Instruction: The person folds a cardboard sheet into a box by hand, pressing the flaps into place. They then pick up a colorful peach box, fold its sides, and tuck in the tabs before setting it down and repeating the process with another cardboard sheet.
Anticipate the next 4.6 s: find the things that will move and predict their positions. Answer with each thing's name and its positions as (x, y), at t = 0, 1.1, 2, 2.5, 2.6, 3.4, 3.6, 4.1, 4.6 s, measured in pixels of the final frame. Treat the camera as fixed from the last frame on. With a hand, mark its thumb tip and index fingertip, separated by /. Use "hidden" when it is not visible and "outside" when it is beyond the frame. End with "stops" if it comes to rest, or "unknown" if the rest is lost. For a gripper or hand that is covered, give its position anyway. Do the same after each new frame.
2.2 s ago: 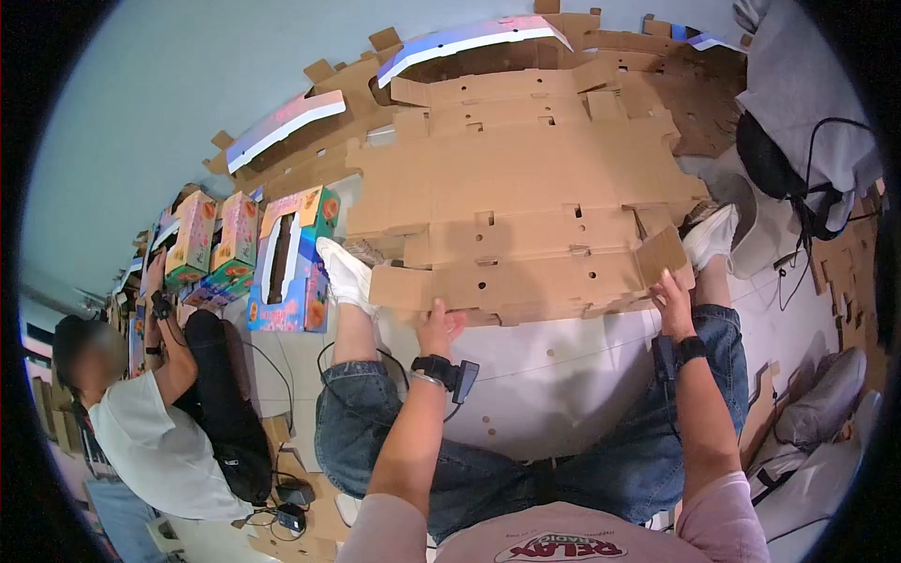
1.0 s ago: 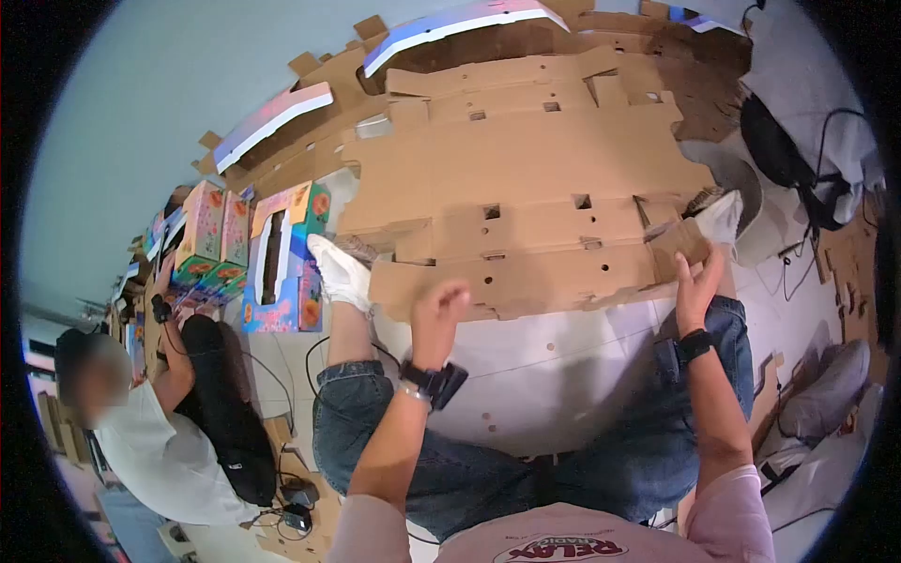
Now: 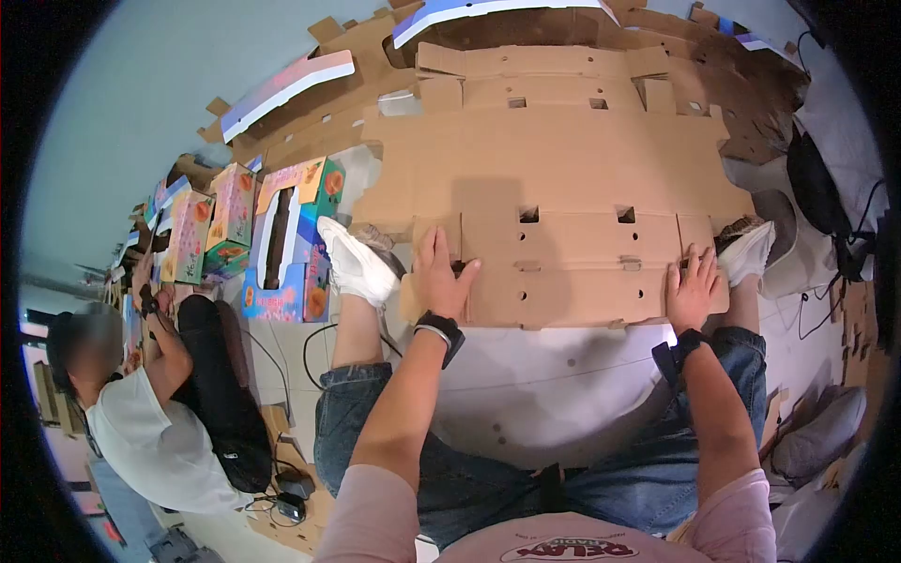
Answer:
left hand: (476, 266)/(436, 228) (465, 284)/(429, 250) (446, 336)/(443, 255) (457, 336)/(437, 260) (457, 337)/(441, 260) (481, 337)/(467, 273) (481, 335)/(467, 273) (475, 324)/(469, 277) (477, 324)/(466, 275)
right hand: (676, 268)/(698, 246) (675, 268)/(691, 247) (673, 275)/(691, 250) (669, 279)/(683, 269) (671, 273)/(685, 270) (648, 269)/(687, 261) (650, 269)/(684, 260) (648, 274)/(679, 254) (612, 278)/(654, 257)

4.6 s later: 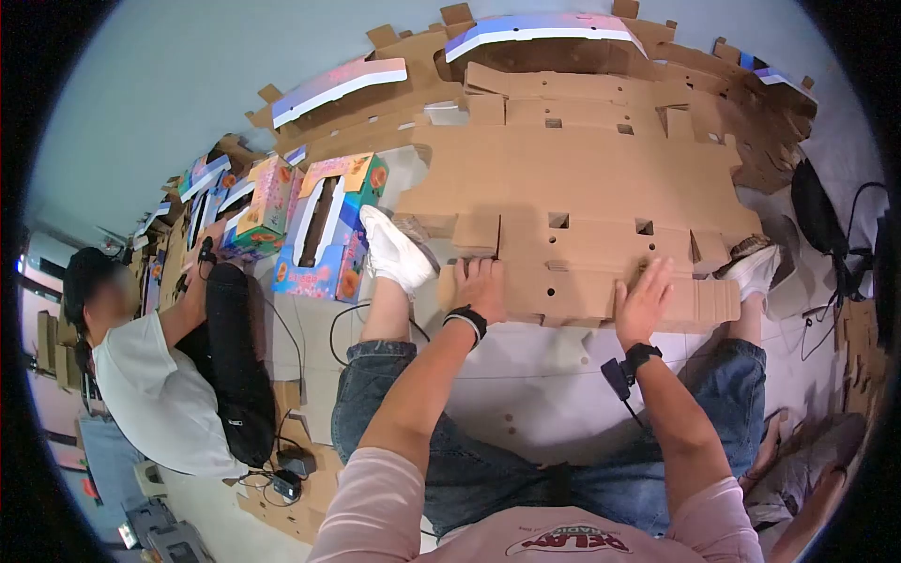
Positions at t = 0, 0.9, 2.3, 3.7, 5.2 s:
colorful peach box: (328, 227) (330, 225) (447, 184) (576, 248) (576, 248)
left hand: (502, 312)/(497, 266) (352, 288)/(327, 266) (449, 329)/(399, 253) (454, 279)/(456, 267) (452, 266)/(451, 264)
right hand: (627, 279)/(664, 261) (574, 289)/(585, 264) (581, 291)/(597, 266) (678, 336)/(697, 316) (672, 275)/(690, 281)

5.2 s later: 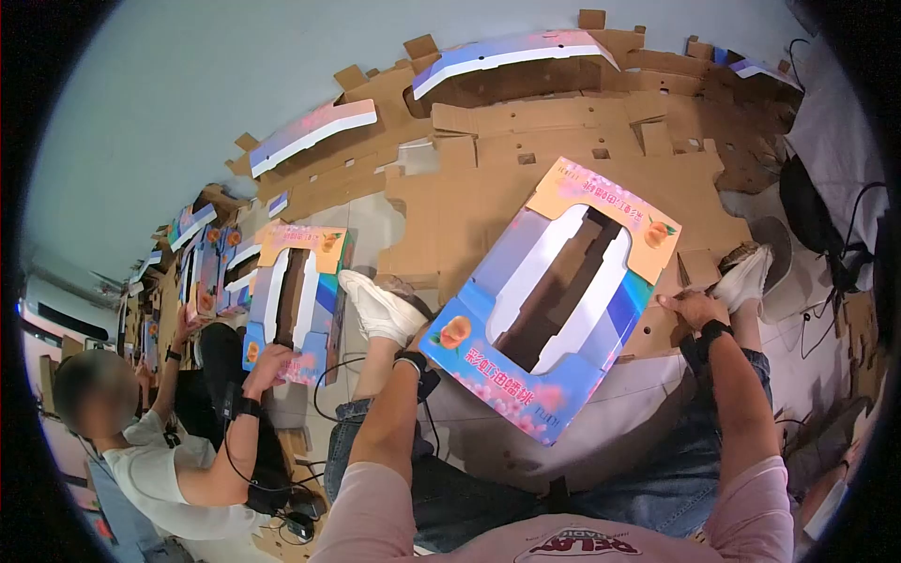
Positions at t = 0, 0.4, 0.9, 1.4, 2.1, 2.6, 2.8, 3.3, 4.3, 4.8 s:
colorful peach box: (560, 291) (560, 291) (560, 291) (560, 291) (556, 305) (555, 321) (563, 319) (560, 320) (568, 352) (569, 313)
left hand: (438, 314)/(438, 311) (434, 328)/(432, 325) (444, 340)/(440, 336) (429, 349)/(420, 321) (471, 397)/(484, 354) (495, 457)/(521, 423) (499, 452)/(532, 414) (511, 412)/(531, 383) (495, 470)/(533, 425) (502, 413)/(547, 355)
right hand: (660, 303)/(680, 303) (662, 301)/(681, 306) (665, 297)/(685, 291) (671, 336)/(693, 300) (752, 387)/(754, 353) (770, 438)/(769, 390) (758, 366)/(761, 327) (774, 381)/(771, 368) (764, 414)/(772, 407) (686, 374)/(683, 343)

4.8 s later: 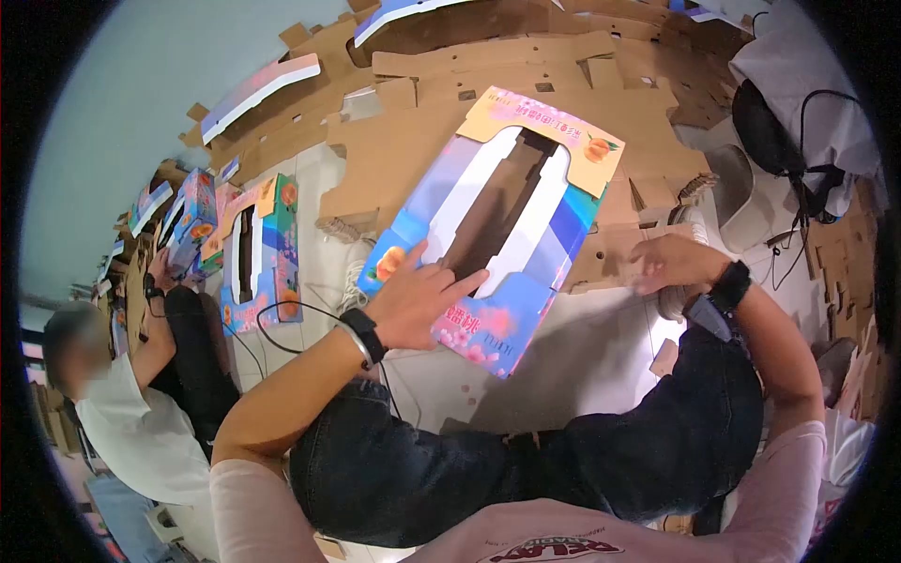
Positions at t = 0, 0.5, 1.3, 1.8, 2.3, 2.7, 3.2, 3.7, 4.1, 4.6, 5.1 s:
colorful peach box: (497, 220) (525, 204) (501, 199) (509, 200) (510, 203) (511, 205) (526, 204) (580, 154) (590, 162) (585, 156) (537, 177)
left hand: (442, 339)/(483, 271) (519, 376)/(552, 287) (577, 274)/(572, 231) (584, 286)/(565, 272) (588, 276)/(557, 262) (585, 296)/(558, 274) (590, 291)/(571, 281) (596, 199)/(578, 208) (610, 220)/(597, 218) (612, 233)/(597, 234) (591, 246)/(588, 235)
right hand: (641, 293)/(636, 263) (624, 325)/(582, 300) (567, 330)/(552, 284) (561, 340)/(554, 281) (555, 335)/(551, 294) (558, 347)/(543, 319) (561, 346)/(548, 331) (613, 255)/(612, 192) (615, 260)/(608, 208) (631, 269)/(602, 218) (579, 299)/(558, 273)

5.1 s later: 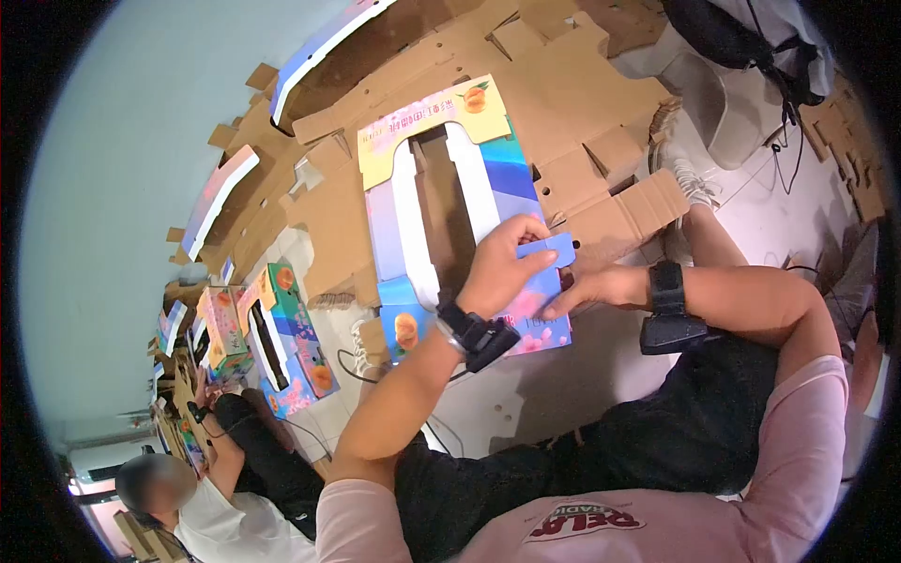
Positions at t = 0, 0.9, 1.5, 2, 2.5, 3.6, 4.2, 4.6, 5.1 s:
colorful peach box: (453, 218) (452, 229) (427, 239) (463, 278) (472, 276) (441, 281) (441, 291) (432, 294) (435, 302)
left hand: (549, 255)/(543, 242) (389, 301)/(406, 296) (374, 328)/(372, 286) (467, 403)/(378, 303) (480, 412)/(392, 304) (485, 428)/(410, 327) (485, 437)/(404, 328) (484, 430)/(397, 324) (480, 419)/(401, 320)
right hand: (549, 319)/(527, 291) (561, 309)/(539, 270) (626, 184)/(615, 133) (451, 362)/(491, 334) (463, 375)/(497, 353) (453, 393)/(490, 360) (453, 404)/(493, 375) (448, 406)/(469, 382) (451, 416)/(460, 390)

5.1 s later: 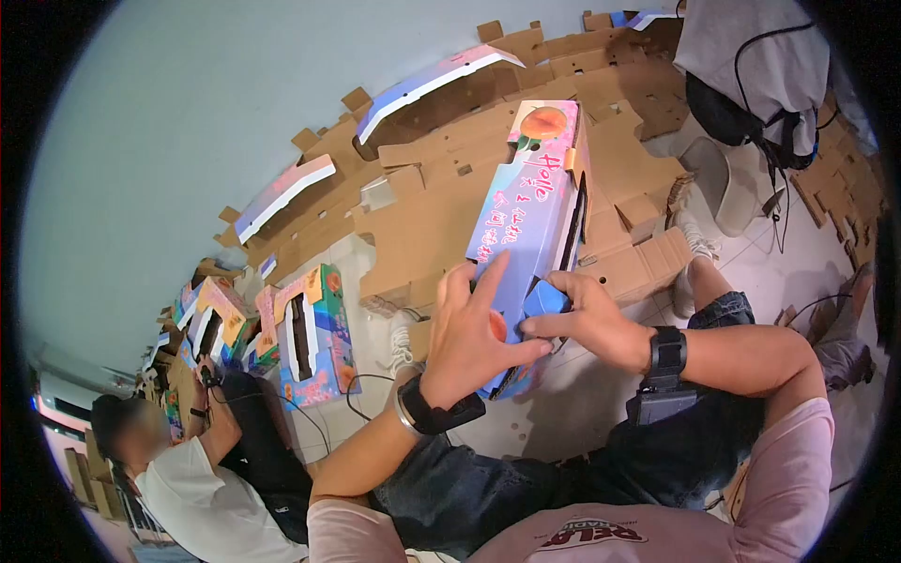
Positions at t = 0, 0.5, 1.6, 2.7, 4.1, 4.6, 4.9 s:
colorful peach box: (529, 242) (524, 244) (554, 282) (538, 248) (508, 261) (503, 259) (500, 263)
left hand: (539, 350)/(500, 257) (525, 349)/(494, 259) (474, 364)/(504, 286) (411, 309)/(403, 229) (581, 292)/(541, 262) (578, 315)/(550, 308) (557, 315)/(532, 310)
right hand: (528, 324)/(533, 312) (547, 343)/(530, 315) (663, 251)/(616, 190) (687, 271)/(658, 202) (570, 325)/(568, 306) (577, 334)/(568, 309) (571, 319)/(571, 295)

